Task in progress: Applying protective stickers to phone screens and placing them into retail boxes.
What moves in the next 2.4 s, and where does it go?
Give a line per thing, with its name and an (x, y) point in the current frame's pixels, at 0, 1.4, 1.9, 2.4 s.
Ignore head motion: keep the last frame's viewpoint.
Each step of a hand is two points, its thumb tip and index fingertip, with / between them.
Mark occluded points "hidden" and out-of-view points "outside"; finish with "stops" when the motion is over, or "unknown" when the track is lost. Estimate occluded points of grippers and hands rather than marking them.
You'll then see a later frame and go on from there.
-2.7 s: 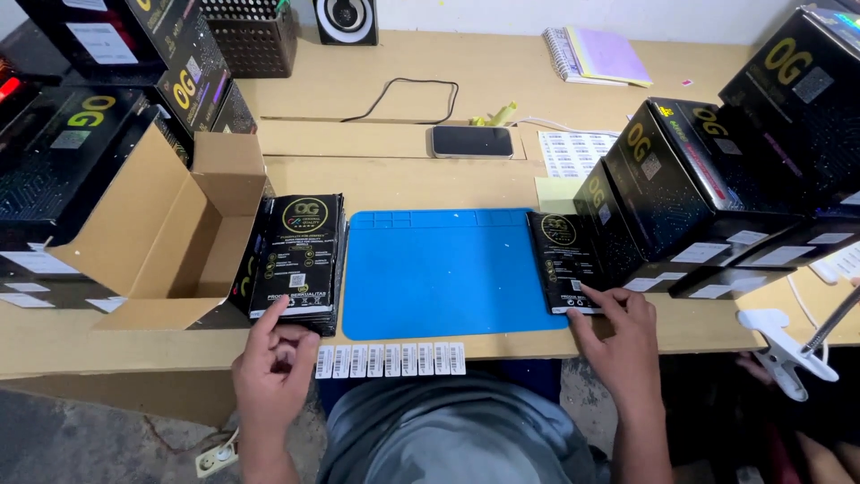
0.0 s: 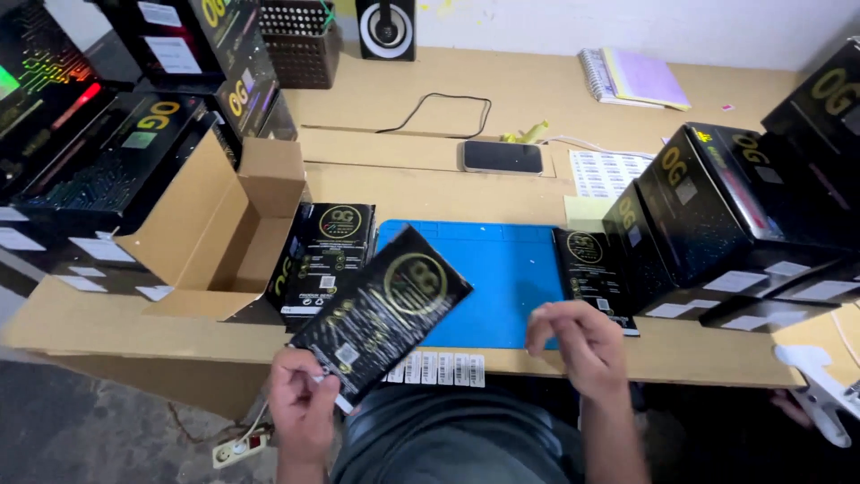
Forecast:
black OG packaging sleeve: (380, 317) (357, 319) (469, 292) (479, 286)
phone screen with orange flex cable: hidden (552, 265) (559, 267) (539, 386)
left hand: (334, 374)/(319, 377) (311, 384)/(294, 337) (435, 330)/(430, 281) (472, 346)/(521, 336)
right hand: (561, 325)/(539, 319) (606, 296)/(591, 273) (608, 304)/(599, 285) (574, 323)/(563, 329)

